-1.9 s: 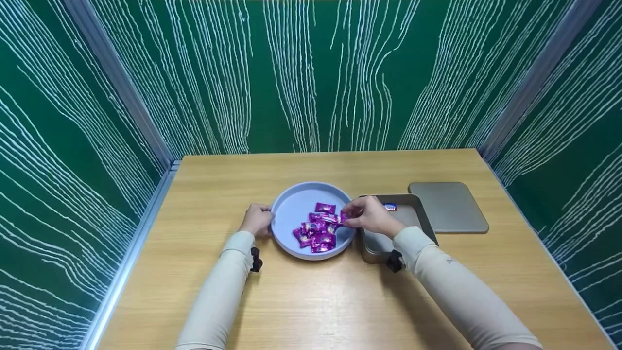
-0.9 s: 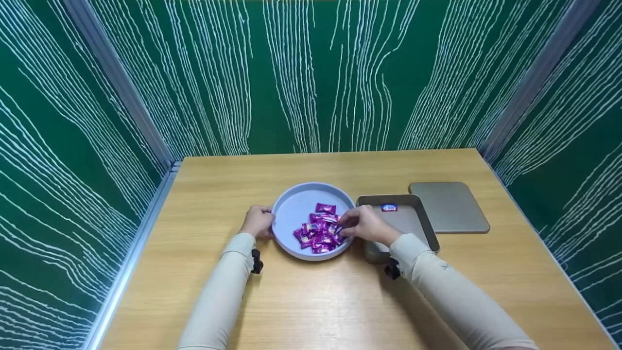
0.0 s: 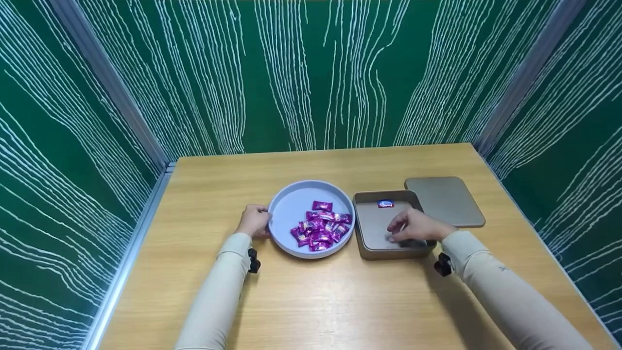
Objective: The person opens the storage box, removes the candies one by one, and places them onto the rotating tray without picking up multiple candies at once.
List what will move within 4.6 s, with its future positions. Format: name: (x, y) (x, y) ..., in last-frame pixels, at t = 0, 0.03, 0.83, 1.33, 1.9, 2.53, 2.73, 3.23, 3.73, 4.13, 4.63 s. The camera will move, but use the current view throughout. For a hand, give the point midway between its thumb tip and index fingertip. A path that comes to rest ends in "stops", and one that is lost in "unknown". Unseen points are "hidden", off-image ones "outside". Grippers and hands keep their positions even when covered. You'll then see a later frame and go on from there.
blue and purple wrapped candy: hidden hidden hidden hidden hidden (386, 216) (378, 212) (356, 212) (335, 221) (327, 231) (327, 235)
right hand: (401, 235) (402, 235) (414, 244) (415, 246) (411, 239) (394, 213) (388, 208) (365, 207) (347, 216) (339, 226) (339, 226)

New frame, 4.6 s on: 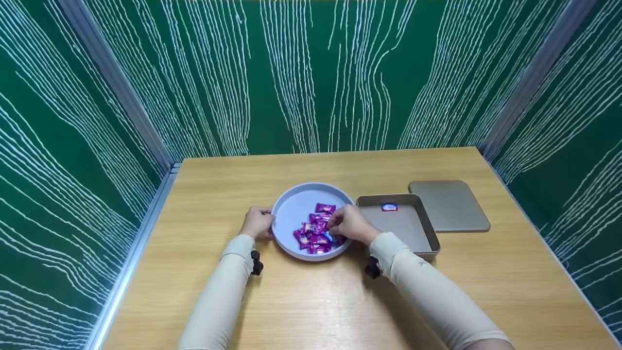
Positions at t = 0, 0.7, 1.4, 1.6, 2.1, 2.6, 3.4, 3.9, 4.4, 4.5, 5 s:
blue and purple wrapped candy: (390, 207) (390, 207) (390, 207) (388, 208) (388, 211) (389, 214) (387, 217) (373, 204) (344, 208) (339, 211) (328, 225)
right hand: (342, 228) (372, 206) (396, 209) (396, 212) (397, 214) (401, 214) (400, 219) (384, 206) (356, 207) (351, 209) (341, 225)

